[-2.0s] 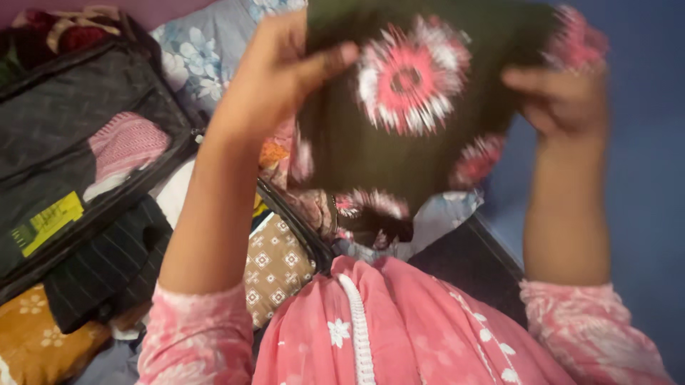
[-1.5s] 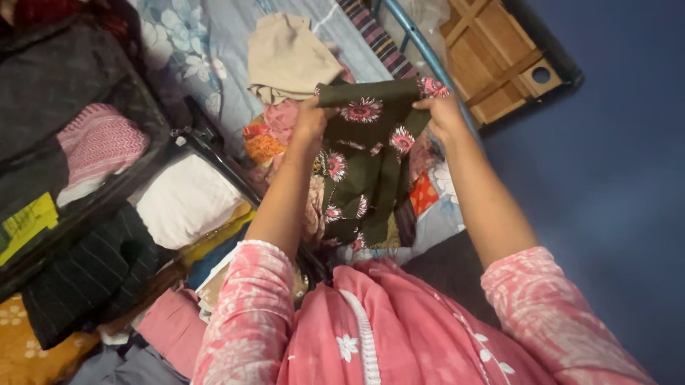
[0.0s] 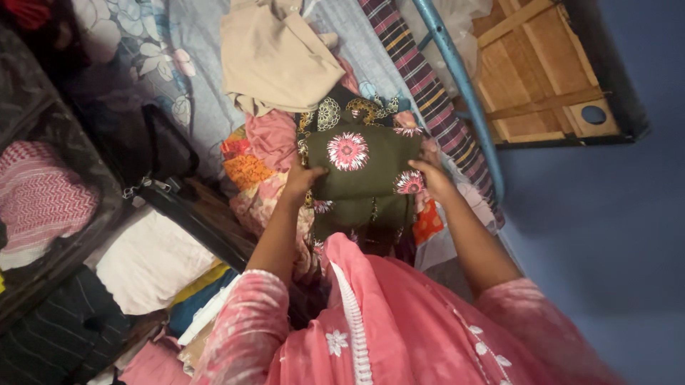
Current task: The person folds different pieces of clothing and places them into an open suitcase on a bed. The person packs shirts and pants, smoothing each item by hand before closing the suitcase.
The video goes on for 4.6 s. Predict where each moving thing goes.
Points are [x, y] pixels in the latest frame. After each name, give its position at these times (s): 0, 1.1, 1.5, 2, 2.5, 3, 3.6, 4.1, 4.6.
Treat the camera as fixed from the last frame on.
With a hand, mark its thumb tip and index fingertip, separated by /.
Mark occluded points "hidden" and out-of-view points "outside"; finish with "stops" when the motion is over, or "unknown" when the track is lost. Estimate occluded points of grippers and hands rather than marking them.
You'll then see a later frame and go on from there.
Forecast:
olive green top with pink flowers: [361, 180] [350, 194] [347, 199] [328, 245] [354, 353] [333, 384] outside outside outside
left hand: [326, 169]/[316, 154] [311, 198]/[296, 175] [307, 210]/[304, 188] [291, 247]/[278, 210] outside/[219, 356] outside/[224, 383] outside outside outside
right hand: [412, 163]/[414, 146] [403, 189]/[407, 179] [380, 199]/[383, 179] [392, 310]/[377, 271] [453, 321]/[418, 249] outside/[302, 374] [402, 312]/[344, 268] outside outside

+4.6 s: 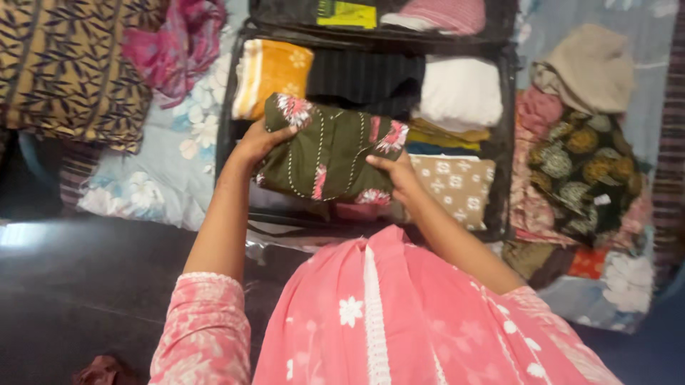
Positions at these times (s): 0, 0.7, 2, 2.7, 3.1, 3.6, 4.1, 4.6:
olive green top with pink flowers: [330, 153] [285, 169] [284, 188] [289, 190] [288, 189] [297, 186] [287, 177] [287, 177]
left hand: [293, 132]/[293, 122] [258, 175]/[235, 139] [271, 208]/[273, 167] [280, 213]/[279, 175] [272, 203]/[276, 173] [302, 202]/[298, 168] [349, 199]/[365, 173] [348, 203]/[364, 174]
right hand: [369, 159]/[375, 140] [316, 173]/[320, 152] [306, 216]/[298, 168] [311, 216]/[308, 181] [308, 213]/[304, 175] [356, 202]/[342, 169] [377, 205]/[370, 173] [371, 199]/[367, 173]

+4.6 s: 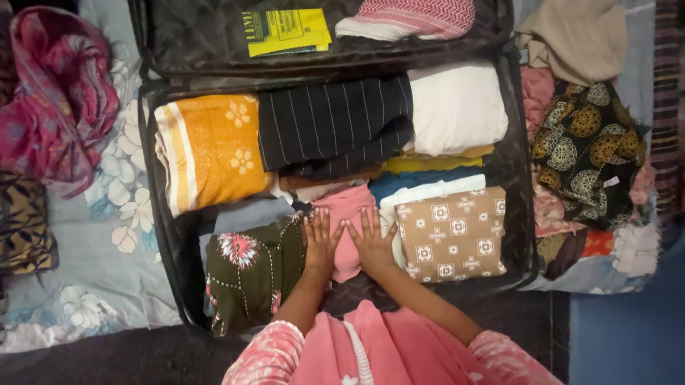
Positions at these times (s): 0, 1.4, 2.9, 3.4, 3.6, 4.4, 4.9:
black garment with gold and white circles: [586, 153] [586, 153] [586, 153] [586, 153] [586, 153] [587, 179] [590, 182]
left hand: [332, 253]/[344, 217] [394, 290]/[420, 268] [540, 305]/[548, 278] [554, 294]/[566, 275] [561, 262]/[569, 251] [561, 203]/[546, 179] [618, 206]/[597, 202]
right hand: [358, 245]/[348, 220] [425, 300]/[429, 286] [573, 294]/[570, 286] [575, 304]/[572, 291] [580, 312]/[579, 301] [633, 243]/[631, 232] [606, 240]/[603, 227]

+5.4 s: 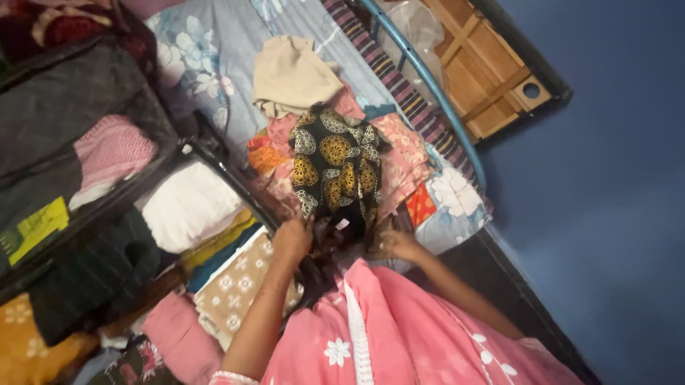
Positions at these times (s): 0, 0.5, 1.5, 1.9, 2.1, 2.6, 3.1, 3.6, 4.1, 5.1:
black garment with gold and white circles: [335, 171] [329, 200] [348, 222] [367, 209] [372, 197] [360, 200] [359, 218] [360, 221] [391, 217] [415, 234]
left hand: [311, 219]/[303, 217] [298, 263]/[311, 247] [258, 189]/[278, 177] [321, 195]/[329, 185] [315, 163]/[315, 156] [343, 196]/[348, 168] [362, 289]/[343, 246] [364, 293]/[378, 290] [325, 260]/[298, 221] [348, 248]/[345, 243]
right hand: [377, 244]/[377, 231] [392, 207]/[387, 208] [387, 234]/[383, 189] [430, 206]/[427, 186] [439, 189]/[453, 157] [386, 198]/[407, 157] [372, 216]/[370, 201] [386, 247]/[365, 226] [448, 204]/[447, 192] [478, 279]/[470, 241]

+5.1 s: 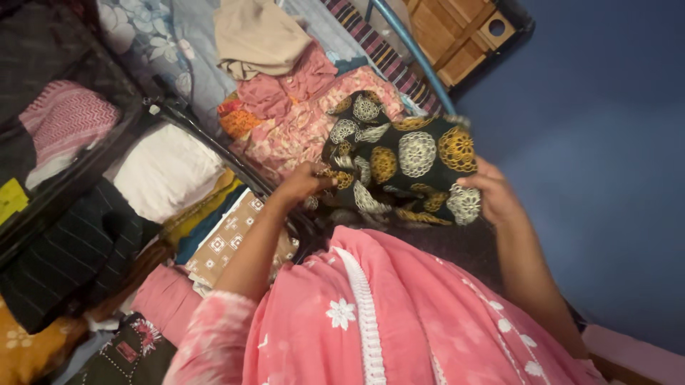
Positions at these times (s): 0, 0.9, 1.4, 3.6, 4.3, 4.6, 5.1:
black garment with gold and white circles: [398, 163] [393, 162] [377, 164] outside [316, 108] stops
left hand: [334, 183]/[331, 180] [370, 187]/[364, 130] [356, 173]/[364, 153] [302, 39]/[302, 4] [329, 196]/[325, 191] [310, 147]/[289, 115] [324, 168]/[305, 157]
right hand: [462, 183]/[451, 151] [421, 119]/[408, 115] [398, 170]/[392, 106] outside [384, 175]/[367, 172] [364, 121]/[367, 97] [357, 189]/[366, 150]

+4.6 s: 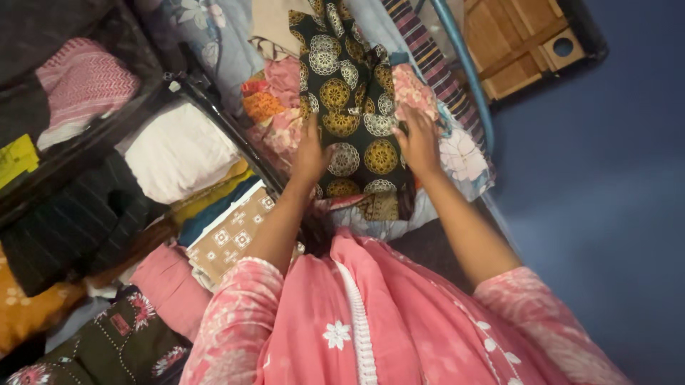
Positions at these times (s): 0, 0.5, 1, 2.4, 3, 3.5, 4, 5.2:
black garment with gold and white circles: [348, 107] [344, 99] [346, 109] [351, 123] [353, 143] [351, 146] [351, 131] [320, 159]
left hand: [331, 149]/[314, 113] [341, 167]/[323, 151] [330, 179]/[322, 180] [331, 150]/[326, 138] [336, 191]/[340, 184] [321, 152]/[317, 144] [328, 119]/[315, 96] [258, 137]/[223, 108]
right hand: [394, 133]/[402, 107] [372, 196]/[389, 156] [375, 191]/[360, 165] [367, 80]/[384, 74] [352, 139]/[333, 127] [352, 151]/[355, 148] [355, 124]/[355, 109] [345, 197]/[337, 189]

